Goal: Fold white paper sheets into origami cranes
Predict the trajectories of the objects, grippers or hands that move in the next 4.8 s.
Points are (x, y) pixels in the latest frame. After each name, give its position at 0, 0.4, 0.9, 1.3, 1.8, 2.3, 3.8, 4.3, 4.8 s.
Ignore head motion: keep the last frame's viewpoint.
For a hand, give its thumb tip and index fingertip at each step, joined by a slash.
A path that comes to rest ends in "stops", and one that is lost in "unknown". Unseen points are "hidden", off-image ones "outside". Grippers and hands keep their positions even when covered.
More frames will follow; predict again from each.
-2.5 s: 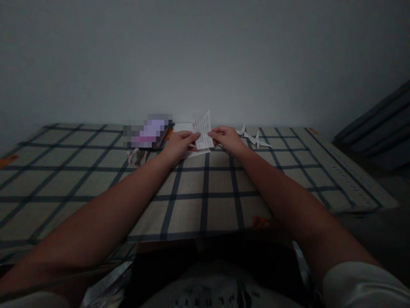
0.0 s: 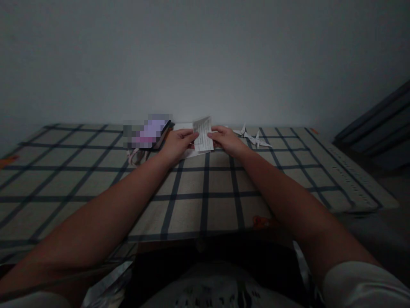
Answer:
white printed origami paper: (203, 135) (205, 139) (204, 138) (206, 136) (204, 140) (206, 140) (202, 144) (202, 146) (203, 148)
left hand: (201, 134)/(200, 138) (197, 134)/(202, 132) (202, 137)/(201, 129) (206, 139)/(204, 131) (201, 133)/(199, 134) (203, 134)/(201, 134) (201, 137)/(200, 138) stops
right hand: (207, 135)/(207, 133) (210, 134)/(207, 133) (211, 131)/(206, 128) (207, 134)/(209, 135) (205, 136)/(209, 137) (207, 132)/(213, 136) (205, 137)/(205, 139) stops

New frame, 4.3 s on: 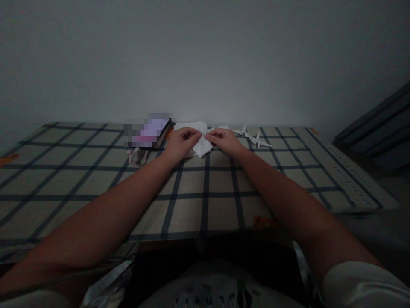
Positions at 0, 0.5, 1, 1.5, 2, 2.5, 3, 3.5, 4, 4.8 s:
white printed origami paper: (202, 145) (203, 147) (203, 146) (199, 143) (197, 142) (197, 141) (203, 138) (205, 137) (206, 137) (203, 136)
left hand: (202, 136)/(201, 137) (204, 137)/(202, 139) (203, 137)/(200, 141) (198, 132)/(197, 135) (194, 131)/(194, 133) (191, 132)/(190, 135) (196, 132)/(195, 136) (199, 132)/(199, 133) (199, 135)/(200, 130) (198, 131)/(196, 131)
right hand: (205, 137)/(206, 140) (205, 139)/(206, 142) (205, 140)/(205, 141) (205, 139)/(202, 137) (207, 137)/(201, 133) (208, 136)/(204, 131) (209, 136)/(204, 130) (210, 134)/(206, 128) (211, 134)/(206, 129) (208, 134)/(208, 139)

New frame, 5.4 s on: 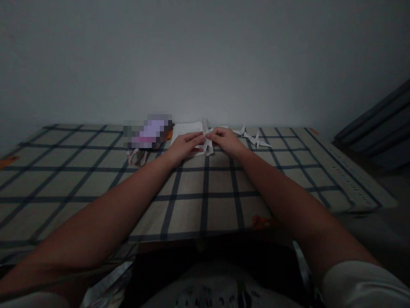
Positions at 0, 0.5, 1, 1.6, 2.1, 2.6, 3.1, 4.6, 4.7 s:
white printed origami paper: (207, 137) (202, 132) (198, 128) (197, 131) (205, 129) (204, 125) (202, 125) stops
left hand: (206, 137)/(207, 137) (195, 130)/(197, 131) (189, 128)/(182, 113) (190, 132)/(189, 121) (188, 130)/(199, 126) (197, 129)/(197, 133) (197, 131)/(186, 118) (203, 136)/(200, 135) (203, 136)/(200, 135)
right hand: (204, 135)/(212, 141) (211, 128)/(215, 131) (215, 127)/(213, 114) (210, 140)/(206, 117) (213, 128)/(212, 127) (214, 123)/(215, 128) (211, 126)/(216, 128) (205, 135)/(207, 137) (205, 135)/(207, 137)

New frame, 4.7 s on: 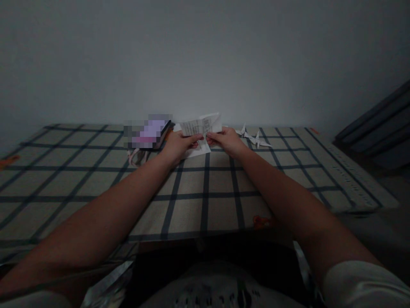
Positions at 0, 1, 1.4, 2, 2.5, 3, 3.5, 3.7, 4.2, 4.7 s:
white printed origami paper: (202, 127) (201, 127) (201, 126) (201, 125) (204, 128) (204, 134) (204, 137) (203, 135) (202, 137) (202, 139)

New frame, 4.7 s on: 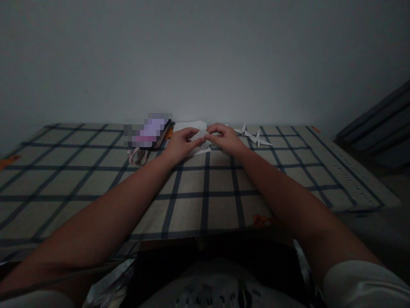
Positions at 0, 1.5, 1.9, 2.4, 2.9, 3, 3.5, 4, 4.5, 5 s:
white printed origami paper: (202, 138) (205, 144) (204, 143) (204, 143) (202, 147) (202, 147) (200, 143) (200, 140) (206, 138) (203, 137)
left hand: (205, 139)/(203, 136) (207, 140)/(204, 142) (206, 138)/(204, 139) (206, 137)/(206, 138) (206, 140)/(206, 141) (207, 140)/(206, 141) (202, 134)/(199, 135) (200, 130)/(197, 132) (206, 139)/(198, 143) (205, 139)/(200, 142)
right hand: (205, 137)/(207, 137) (204, 136)/(204, 134) (205, 133)/(208, 137) (206, 132)/(203, 129) (206, 135)/(206, 134) (206, 135)/(206, 134) (203, 138)/(204, 140) (202, 140)/(203, 141) (209, 129)/(211, 132) (205, 133)/(211, 138)

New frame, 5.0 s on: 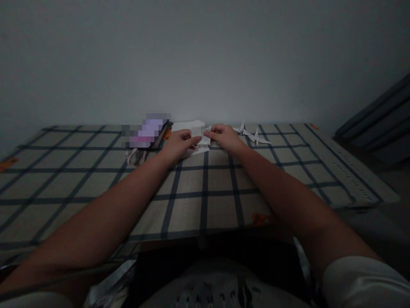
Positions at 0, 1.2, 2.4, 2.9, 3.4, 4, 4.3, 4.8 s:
left hand: (203, 138)/(199, 141) (203, 136)/(201, 138) (197, 130)/(197, 131) (199, 132)/(198, 133) (197, 130)/(196, 131) (196, 127)/(196, 131) stops
right hand: (203, 133)/(209, 138) (203, 133)/(206, 139) (203, 137)/(202, 137) (203, 141)/(203, 141) (203, 142)/(203, 144) (204, 135)/(204, 135) (207, 130)/(206, 130) (208, 129)/(207, 129)

